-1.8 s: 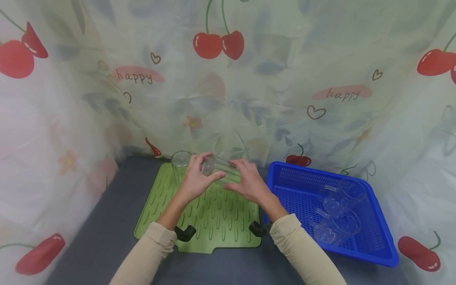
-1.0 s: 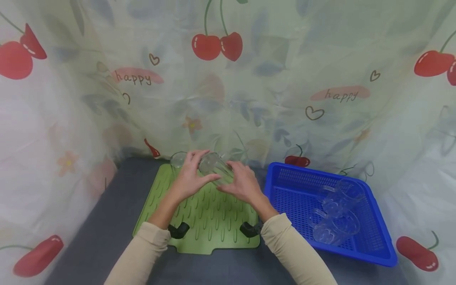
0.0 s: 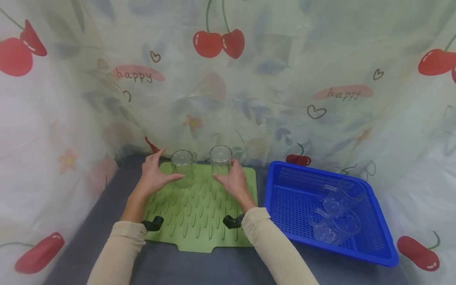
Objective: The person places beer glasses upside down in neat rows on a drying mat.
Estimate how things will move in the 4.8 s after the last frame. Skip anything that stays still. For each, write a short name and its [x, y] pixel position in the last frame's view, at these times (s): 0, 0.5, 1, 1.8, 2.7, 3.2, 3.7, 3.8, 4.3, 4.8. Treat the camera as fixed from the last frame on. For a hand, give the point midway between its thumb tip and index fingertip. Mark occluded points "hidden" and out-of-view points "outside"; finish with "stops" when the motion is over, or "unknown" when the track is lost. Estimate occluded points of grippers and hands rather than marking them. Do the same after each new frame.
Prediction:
left hand: [176, 160] [173, 168] [173, 176] [173, 183] stops
right hand: [222, 166] [223, 167] [226, 168] [227, 170] [226, 169] [227, 166] [231, 164] [231, 163] [234, 159] [244, 155]

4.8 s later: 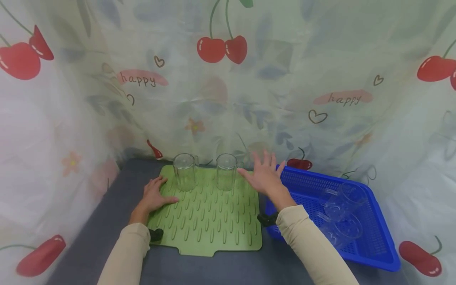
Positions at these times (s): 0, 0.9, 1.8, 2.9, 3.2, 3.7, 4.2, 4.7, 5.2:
clear glass beer mug: [345, 201] [345, 201] [345, 201] [345, 201] [343, 200] [342, 193] [335, 184] [324, 174] [311, 168]
right hand: [246, 158] [280, 159] [319, 173] [338, 185] [340, 184] [337, 177] [333, 169] [326, 161] [321, 157]

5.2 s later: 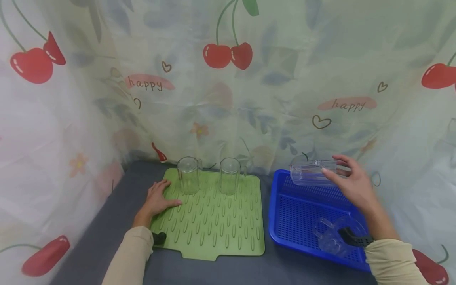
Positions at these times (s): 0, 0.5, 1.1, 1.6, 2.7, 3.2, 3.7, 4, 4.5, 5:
clear glass beer mug: [315, 173] [297, 172] [274, 174] [261, 177] [224, 188] [209, 195] [200, 203] stops
right hand: [325, 162] [309, 161] [287, 164] [275, 168] [239, 178] [224, 185] [214, 192] stops

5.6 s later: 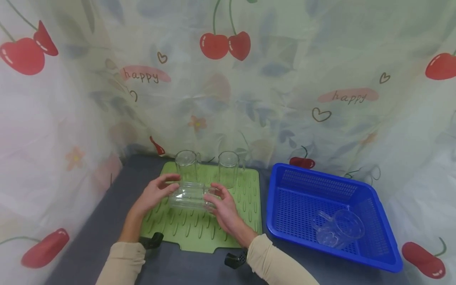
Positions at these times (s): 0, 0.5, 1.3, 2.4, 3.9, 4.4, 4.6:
clear glass beer mug: [193, 196] [193, 193] [192, 194] [189, 196] [192, 198] [184, 199] [182, 199]
left hand: [181, 180] [186, 185] [188, 181] [194, 184] [171, 174] [171, 181] [170, 183]
right hand: [208, 187] [210, 185] [213, 186] [196, 198] [195, 202] [188, 201] [186, 201]

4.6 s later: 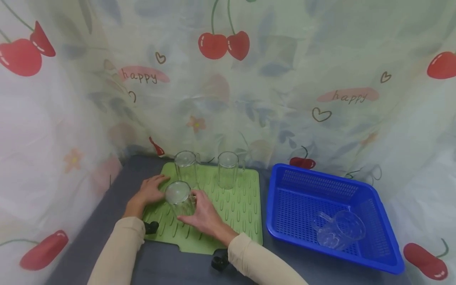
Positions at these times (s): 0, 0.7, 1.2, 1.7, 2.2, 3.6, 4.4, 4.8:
right hand: [185, 202] [184, 200] [185, 201] [186, 200] [192, 198] [231, 176] [259, 171] [278, 171]

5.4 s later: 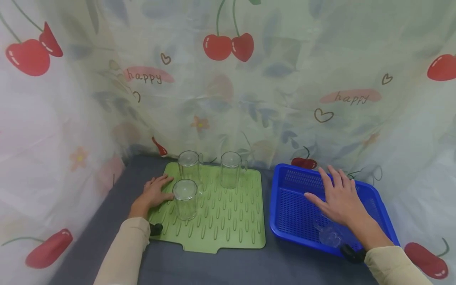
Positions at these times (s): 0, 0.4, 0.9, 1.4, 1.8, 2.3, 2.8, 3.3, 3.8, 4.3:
clear glass beer mug: [341, 230] [341, 230] [341, 230] [341, 230] [338, 228] [328, 218] [317, 199] [308, 189] [299, 181] [289, 177]
right hand: [310, 179] [316, 186] [318, 198] [322, 211] [325, 217] [318, 212] [313, 195] [309, 185] [306, 175] [298, 171]

